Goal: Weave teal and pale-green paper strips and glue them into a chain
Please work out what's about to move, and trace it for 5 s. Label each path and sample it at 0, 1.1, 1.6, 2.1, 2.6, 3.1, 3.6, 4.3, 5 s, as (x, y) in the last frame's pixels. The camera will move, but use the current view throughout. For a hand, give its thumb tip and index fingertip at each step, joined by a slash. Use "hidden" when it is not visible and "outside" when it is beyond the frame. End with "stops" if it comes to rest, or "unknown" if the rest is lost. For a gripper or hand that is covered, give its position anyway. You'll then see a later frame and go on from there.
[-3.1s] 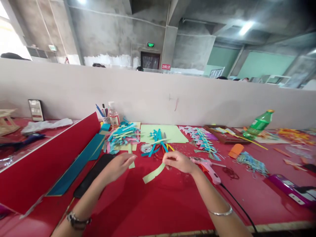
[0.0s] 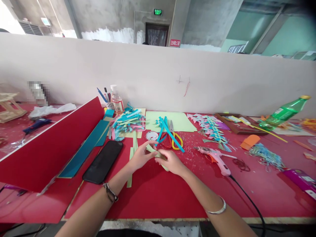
pale-green paper strip: (156, 154) (157, 149) (156, 149) (157, 148) (154, 140) (154, 139) (157, 148) (151, 156) (126, 178)
left hand: (157, 152)/(157, 144) (151, 143)/(150, 148) (151, 144)/(151, 147) (148, 141)/(149, 146) (138, 135)/(140, 140) (136, 134)/(138, 137) (139, 136)/(141, 131) (149, 160)/(149, 168) (144, 159)/(143, 139)
right hand: (156, 158)/(154, 156) (159, 154)/(156, 157) (161, 152)/(157, 156) (161, 152)/(158, 155) (169, 143)/(167, 147) (172, 141)/(171, 147) (178, 144)/(180, 150) (171, 136)/(173, 139) (166, 137)/(166, 140)

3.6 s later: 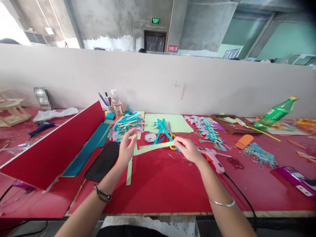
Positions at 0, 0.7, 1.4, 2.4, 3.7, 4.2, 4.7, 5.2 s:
pale-green paper strip: (154, 147) (149, 155) (125, 175) stops
teal paper strip: (167, 134) (168, 136) (168, 141) (154, 155) (154, 157) (155, 154) (155, 148) (152, 156)
left hand: (138, 136)/(139, 131) (147, 158)/(147, 166) (142, 157)/(141, 138) (161, 146)/(162, 155) (153, 157)/(150, 161) (151, 158)/(151, 159) (149, 151)/(148, 151) (145, 148)/(146, 154)
right hand: (173, 143)/(176, 149) (167, 136)/(170, 139) (162, 137)/(163, 140) (162, 137)/(161, 137) (163, 155)/(168, 156) (164, 155)/(168, 154) (163, 150)/(165, 154) (159, 156)/(165, 158)

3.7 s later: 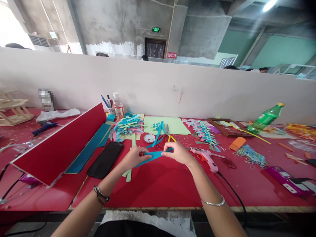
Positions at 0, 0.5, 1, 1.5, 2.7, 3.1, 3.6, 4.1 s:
teal paper strip: (154, 155) (154, 153) (154, 147) (152, 155) (153, 150) (153, 154) (153, 152) (154, 151)
left hand: (152, 155)/(149, 159) (150, 156)/(150, 157) (148, 150)/(147, 150) (145, 147)/(146, 153) (144, 148)/(141, 149) (149, 153)/(147, 152) (148, 151)/(147, 156) (146, 149)/(147, 156)
right hand: (162, 153)/(166, 154) (162, 153)/(166, 153) (161, 149)/(164, 153) (158, 154)/(164, 157) (161, 152)/(163, 155) (155, 157)/(152, 152) (157, 153)/(158, 158) (158, 153)/(158, 155)

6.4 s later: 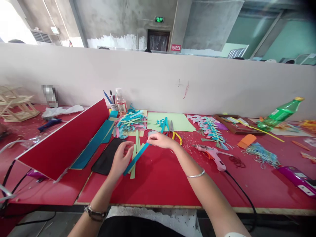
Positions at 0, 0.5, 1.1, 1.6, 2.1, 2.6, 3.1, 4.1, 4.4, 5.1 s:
teal paper strip: (137, 157) (140, 151) stops
teal paper strip: (163, 128) (160, 136) (163, 131) (156, 146) (163, 156) (163, 149) (159, 146) (154, 140) (155, 137) (155, 136)
left hand: (133, 147)/(134, 144) (142, 163)/(145, 158) (149, 152)/(151, 150) (155, 137)/(158, 139) (166, 155)/(168, 161) (161, 146)/(159, 146) (157, 143)/(155, 146) (146, 134)/(148, 141) (143, 133)/(146, 139) (141, 133)/(144, 137)
right hand: (148, 140)/(151, 143) (161, 141)/(156, 139) (160, 134)/(157, 135) (171, 144)/(170, 151) (161, 144)/(159, 148) (159, 146)/(159, 144) (157, 150)/(155, 143) (162, 143)/(161, 146) (166, 138)/(166, 140) (169, 136)/(169, 140)

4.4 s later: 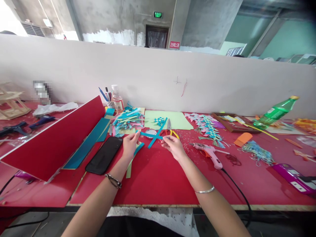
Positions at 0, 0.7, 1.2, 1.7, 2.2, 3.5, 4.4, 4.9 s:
teal paper strip: (152, 136) (152, 134) (153, 137) (151, 140) (144, 150) (143, 159) (131, 151) (131, 151)
teal paper strip: (159, 132) (159, 132) (159, 132) (159, 132) (159, 132) (159, 132) (156, 137) (172, 132)
left hand: (140, 132)/(142, 138) (138, 131)/(141, 136) (140, 132)/(143, 138) (149, 138)/(151, 143) (146, 145)/(150, 143) (129, 157)/(127, 169) (120, 158)/(117, 167) (131, 159)/(129, 151)
right hand: (163, 137)/(163, 139) (166, 135)/(166, 139) (165, 136)/(165, 132) (155, 142)/(153, 146) (153, 149)/(153, 153) (162, 146)/(164, 149) (157, 137)/(156, 133) (161, 129)/(159, 132)

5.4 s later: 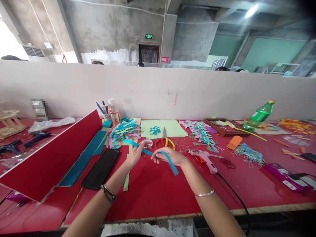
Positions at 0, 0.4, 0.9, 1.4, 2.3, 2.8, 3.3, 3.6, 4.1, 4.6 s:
teal paper strip: (153, 153) (144, 150) (144, 152) (147, 151) (149, 151) (150, 148) (148, 145) (148, 145) (148, 145) (149, 158)
left hand: (145, 142)/(151, 143) (153, 156)/(156, 152) (146, 149)/(148, 152) (143, 147)/(143, 155) (142, 147)/(145, 153) (137, 144)/(141, 151) (134, 143)/(138, 150) (134, 143)/(138, 151) (133, 143)/(137, 150) (140, 146)/(144, 141)
right hand: (157, 156)/(153, 160) (152, 156)/(156, 164) (152, 158)/(151, 157) (154, 153)/(156, 155) (154, 154)/(156, 158) (157, 150)/(157, 152) (162, 144)/(160, 150) (163, 143)/(163, 153) (163, 142)/(164, 153) (157, 150)/(164, 158)

